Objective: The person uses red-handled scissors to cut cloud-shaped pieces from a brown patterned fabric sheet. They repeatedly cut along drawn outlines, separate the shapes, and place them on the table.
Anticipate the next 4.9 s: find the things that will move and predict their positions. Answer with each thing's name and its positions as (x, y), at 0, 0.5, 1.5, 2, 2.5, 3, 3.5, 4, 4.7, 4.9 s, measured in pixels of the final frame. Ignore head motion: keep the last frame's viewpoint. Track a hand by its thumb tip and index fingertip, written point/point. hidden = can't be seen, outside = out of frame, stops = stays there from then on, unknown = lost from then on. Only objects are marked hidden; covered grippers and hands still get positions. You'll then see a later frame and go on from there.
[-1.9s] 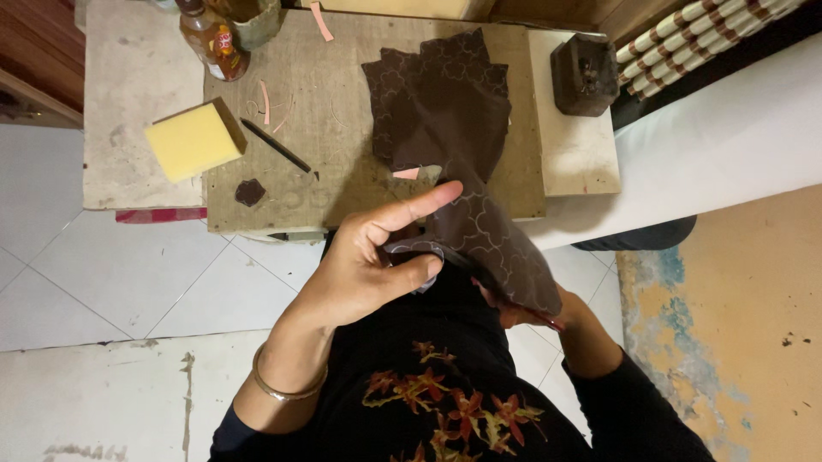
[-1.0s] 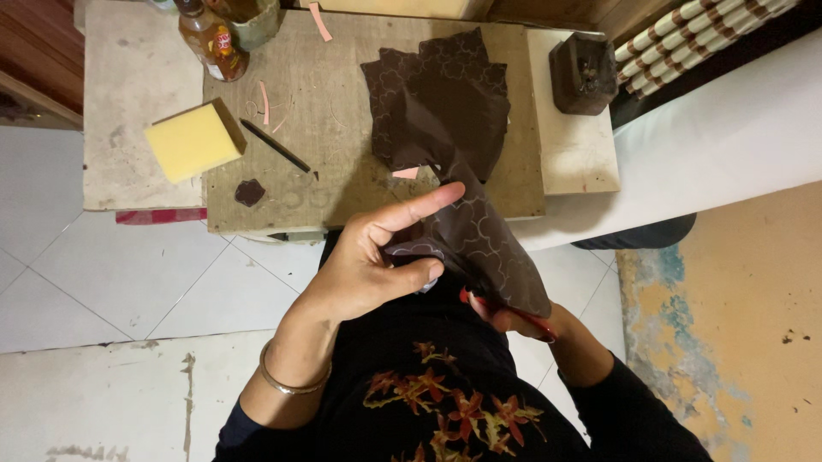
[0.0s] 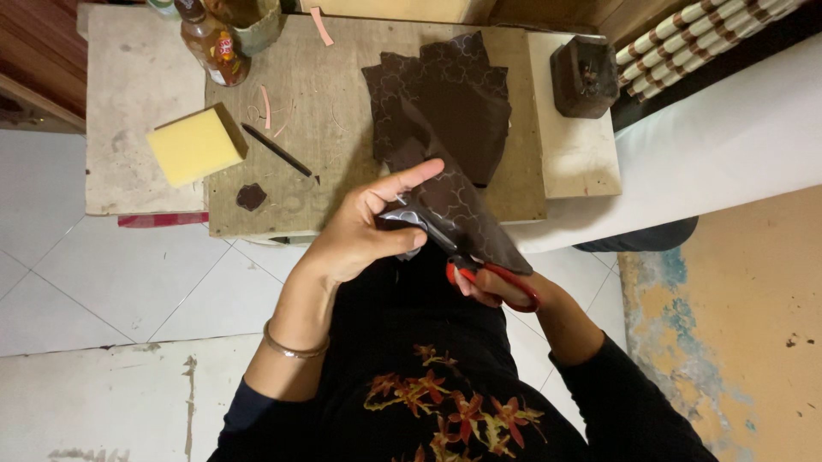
red-handled scissors: (462, 259) (441, 222) (511, 248) (474, 271) (474, 277) stops
brown fabric sheet with drawn outlines: (443, 180) (429, 131) (411, 136) stops
small brown cloud-shaped cutout: (403, 226) (381, 174) (447, 253) (439, 248) (439, 251) (434, 253) stops
left hand: (426, 243)/(442, 168) (398, 187)/(384, 133) (455, 258)/(461, 248) (451, 261)/(449, 254) (453, 264)/(451, 259) (445, 265)/(443, 252) (437, 256)/(435, 245) stops
right hand: (477, 275)/(471, 289) (444, 235)/(448, 253) (466, 278)/(469, 255) (467, 316)/(459, 286) (481, 325)/(463, 294) (491, 330)/(477, 305) (488, 327)/(486, 307) (496, 329)/(472, 302) (493, 326)/(486, 309) (495, 327)/(487, 310)

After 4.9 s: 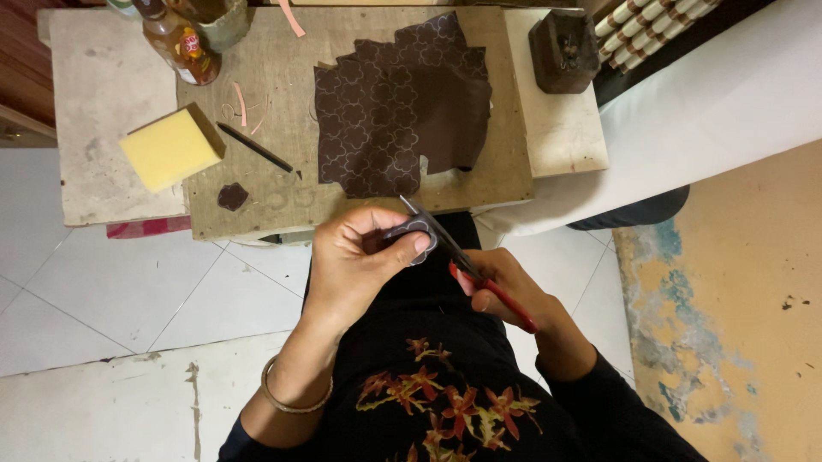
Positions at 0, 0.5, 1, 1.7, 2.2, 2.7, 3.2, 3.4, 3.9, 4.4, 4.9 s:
red-handled scissors: (465, 263) (475, 264) (478, 261) (478, 237) (483, 215) (463, 227) (441, 250) stops
small brown cloud-shaped cutout: (412, 237) (409, 243) (405, 243) (399, 217) (430, 213) (405, 213) (402, 215) (400, 216) (401, 221) (402, 223) (408, 227)
left hand: (423, 239)/(417, 228) (419, 247)/(417, 238) (416, 245)/(413, 240) (406, 217)/(405, 211) (438, 231)/(434, 216) (410, 217)/(404, 210) (407, 218)/(398, 213) (413, 217)/(398, 215) (411, 223)/(399, 222) (409, 222)/(397, 221) (415, 226)/(402, 230)
right hand: (484, 309)/(478, 294) (496, 307)/(489, 287) (498, 301)/(501, 282) (498, 275)/(474, 266) (451, 236)/(455, 215) (449, 255)/(438, 236) (436, 286)/(426, 263) (435, 287)/(427, 267) (439, 286)/(427, 270) (444, 288)/(436, 275) (442, 290)/(434, 277)

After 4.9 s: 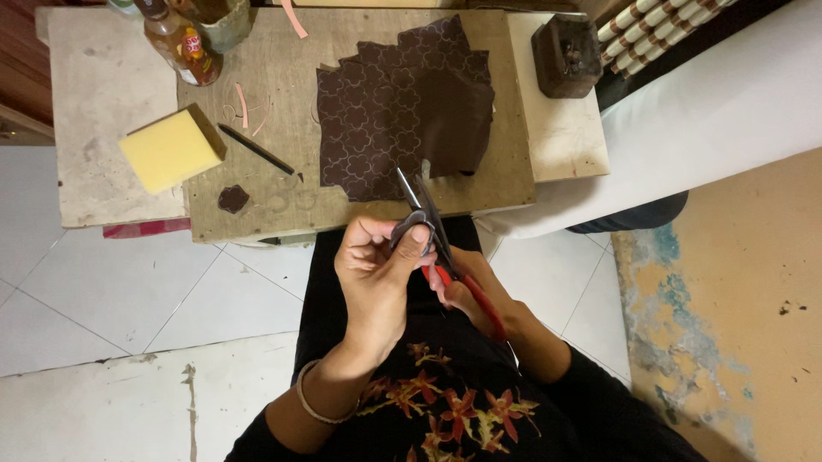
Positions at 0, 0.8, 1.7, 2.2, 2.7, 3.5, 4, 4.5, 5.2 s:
red-handled scissors: (446, 257) (458, 254) (483, 216) (471, 222) (488, 231) (487, 233) (487, 225) (498, 233) (460, 241)
small brown cloud-shaped cutout: (412, 232) (405, 229) (436, 229) (376, 213) (220, 198) (236, 197) (249, 195) stops
small brown cloud-shaped cutout: (232, 199) (232, 199) (232, 199) (232, 199) (232, 199) (230, 193) (295, 198) (449, 253) (415, 230)
left hand: (419, 231)/(406, 235) (413, 231)/(404, 230) (387, 217)/(402, 207) (363, 222)/(361, 211) (219, 201)/(212, 196) (242, 201)/(220, 195) (304, 200)/(298, 183) (436, 252)/(440, 232) (411, 226)/(410, 212)
right hand: (445, 295)/(436, 281) (461, 285)/(462, 287) (455, 231)/(448, 232) (451, 234)/(453, 245) (470, 243)/(472, 255) (471, 247)/(472, 259) (467, 240)/(466, 245) (460, 254)/(452, 235) (450, 276)/(450, 252)

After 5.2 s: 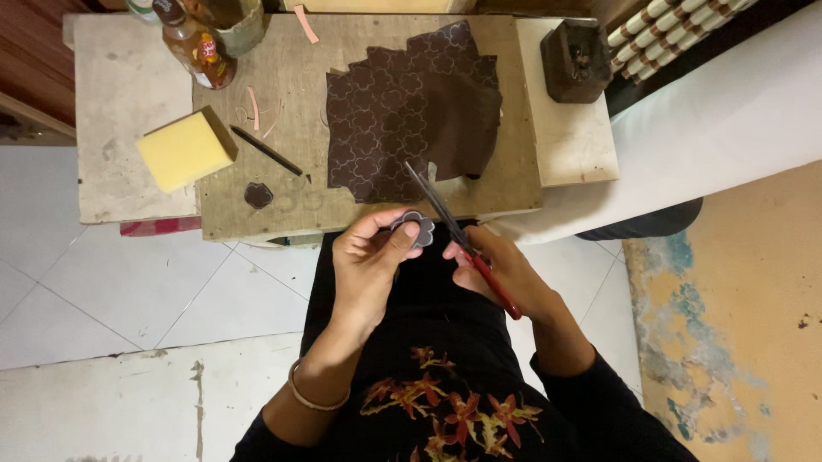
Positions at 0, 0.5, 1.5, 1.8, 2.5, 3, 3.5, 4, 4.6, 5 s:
red-handled scissors: (464, 244) (459, 250) (468, 250) (464, 252) (461, 252) (460, 245) (488, 238) (481, 241) (470, 224) (477, 195)
brown fabric sheet with drawn outlines: (398, 130) (398, 130) (398, 130) (398, 130) (398, 130) (398, 130) (398, 130) (398, 130) (413, 130) (422, 154)
small brown cloud-shaped cutout: (414, 230) (411, 229) (404, 233) (402, 232) (399, 231) (395, 226) (234, 195) stops
left hand: (413, 227)/(414, 214) (414, 229)/(414, 214) (407, 232)/(390, 179) (407, 234)/(382, 174) (404, 234)/(388, 191) (398, 226)/(389, 206) (250, 192)/(226, 180) (332, 173)/(305, 151) (369, 194)/(363, 173) (408, 239)/(394, 199)
right hand: (452, 279)/(454, 255) (452, 283)/(461, 274) (461, 287)/(465, 263) (461, 287)/(464, 266) (460, 286)/(466, 276) (454, 276)/(467, 268) (477, 248)/(489, 263) (468, 250)/(477, 263) (459, 230)/(453, 235) (451, 205)/(450, 209)

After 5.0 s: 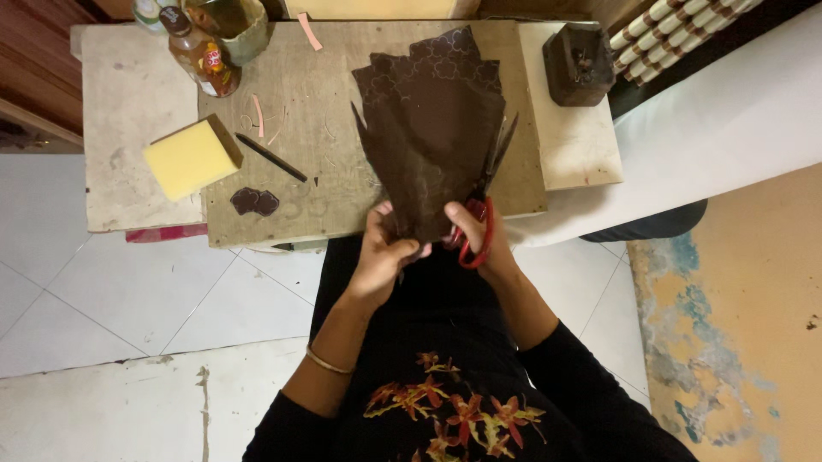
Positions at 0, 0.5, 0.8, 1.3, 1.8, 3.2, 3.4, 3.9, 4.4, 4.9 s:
red-handled scissors: (482, 199) (534, 195) (534, 199) (492, 247) (456, 284) (454, 277) (454, 277) (457, 271) (460, 270) (469, 269)
brown fabric sheet with drawn outlines: (428, 160) (419, 195) (397, 180) (313, 184) (290, 188) (283, 209) (282, 210) (276, 213) stops
left hand: (413, 244)/(398, 204) (376, 244)/(408, 241) (399, 238)/(398, 227) (379, 222)/(387, 209) (398, 227)/(406, 212) (421, 242)/(439, 260) (417, 242)/(436, 262) (423, 246)/(438, 264) (426, 247)/(440, 262) (430, 248)/(441, 260)
right hand: (455, 209)/(454, 213) (486, 235)/(477, 203) (490, 217)/(497, 194) (475, 268)/(472, 250) (446, 317)/(442, 294) (458, 317)/(444, 291) (467, 317)/(447, 291) (474, 320)/(455, 292) (476, 318)/(465, 294) (487, 315)/(478, 293)

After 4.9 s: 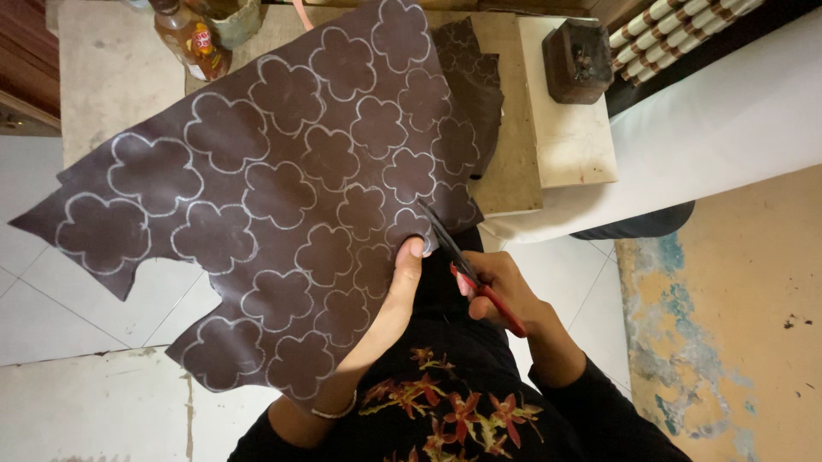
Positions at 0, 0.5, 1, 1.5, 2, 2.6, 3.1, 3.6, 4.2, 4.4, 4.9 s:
red-handled scissors: (465, 267) (467, 270) (467, 271) (476, 271) (476, 272) (469, 272) (477, 269) (491, 264) (485, 265) (485, 267) (490, 271)
brown fabric sheet with drawn outlines: (272, 203) (282, 195) (285, 196) (307, 181) (324, 182) (315, 188) (324, 182) (347, 164) (361, 142) (379, 145) (397, 147)
left hand: (428, 245)/(438, 257) (431, 246)/(440, 254) (437, 250)/(444, 255) (429, 253)/(434, 255) (427, 257)/(430, 256) (431, 261)/(432, 256) (430, 264)/(428, 257) (424, 263)/(420, 252) (421, 247)/(416, 226) (426, 258)/(418, 228) (425, 263)/(414, 209)
right hand: (483, 314)/(473, 291) (501, 322)/(468, 299) (501, 321)/(471, 299) (514, 322)/(478, 292) (513, 325)/(476, 297) (501, 316)/(467, 298) (511, 316)/(478, 290) (527, 308)/(486, 283) (521, 317)/(479, 281) (520, 319)/(477, 282) (550, 312)/(476, 269)

